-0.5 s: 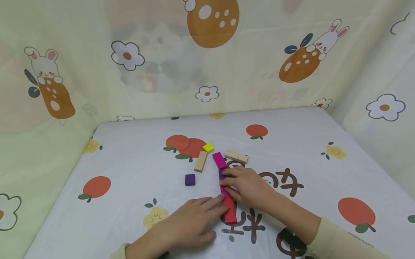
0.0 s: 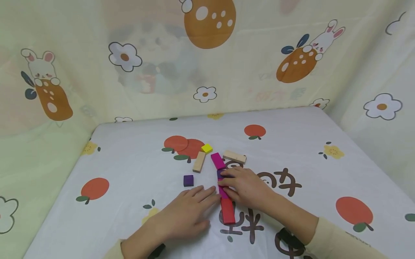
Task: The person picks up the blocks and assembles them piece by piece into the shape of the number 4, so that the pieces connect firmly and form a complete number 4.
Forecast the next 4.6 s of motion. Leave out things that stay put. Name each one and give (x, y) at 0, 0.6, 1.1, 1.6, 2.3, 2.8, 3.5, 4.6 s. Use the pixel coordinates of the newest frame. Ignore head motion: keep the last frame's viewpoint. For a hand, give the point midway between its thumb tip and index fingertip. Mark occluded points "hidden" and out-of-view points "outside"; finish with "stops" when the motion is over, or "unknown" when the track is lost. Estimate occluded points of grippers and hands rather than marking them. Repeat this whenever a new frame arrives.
left hand: (222, 206) (220, 193) (218, 182) (220, 176) (224, 166) (226, 161) (227, 159) (224, 160)

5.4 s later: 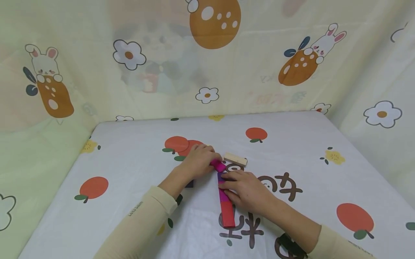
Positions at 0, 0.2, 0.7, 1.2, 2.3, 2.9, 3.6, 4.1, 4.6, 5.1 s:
magenta rectangular block: (218, 165) (218, 165) (215, 165) (212, 167) (210, 171) (210, 174) (208, 175) stops
left hand: (225, 163) (225, 163) (221, 164) (219, 166) (218, 173) (217, 174) (216, 175) stops

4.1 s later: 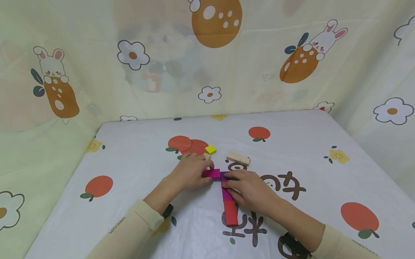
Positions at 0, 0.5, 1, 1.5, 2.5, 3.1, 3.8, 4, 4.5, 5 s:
left hand: (218, 174) (219, 175) (219, 175) (219, 175) (220, 174) (227, 178) (234, 185) stops

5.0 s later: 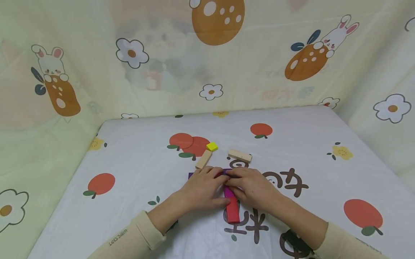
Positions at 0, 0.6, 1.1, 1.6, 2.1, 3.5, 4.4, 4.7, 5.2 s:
right hand: (233, 184) (233, 186) (234, 186) (237, 174) (238, 163) (241, 152) (239, 155) stops

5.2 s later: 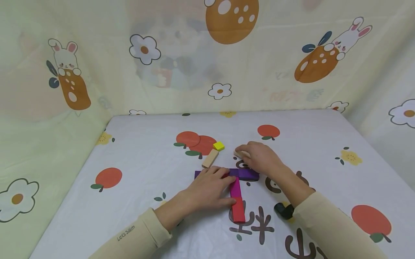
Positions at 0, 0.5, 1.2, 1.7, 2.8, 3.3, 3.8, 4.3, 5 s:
plain wooden rectangular block: (243, 155) (240, 154) (234, 154) (229, 154) (228, 154) (230, 154) stops
right hand: (245, 154) (242, 152) (238, 151) (234, 151) (232, 152) (233, 153) (234, 154) stops

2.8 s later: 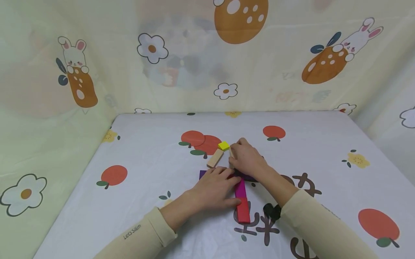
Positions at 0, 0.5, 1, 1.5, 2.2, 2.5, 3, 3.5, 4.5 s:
right hand: (238, 152) (238, 153) (239, 154) (239, 155) (241, 156) (243, 160) (243, 168) (242, 179) (242, 180)

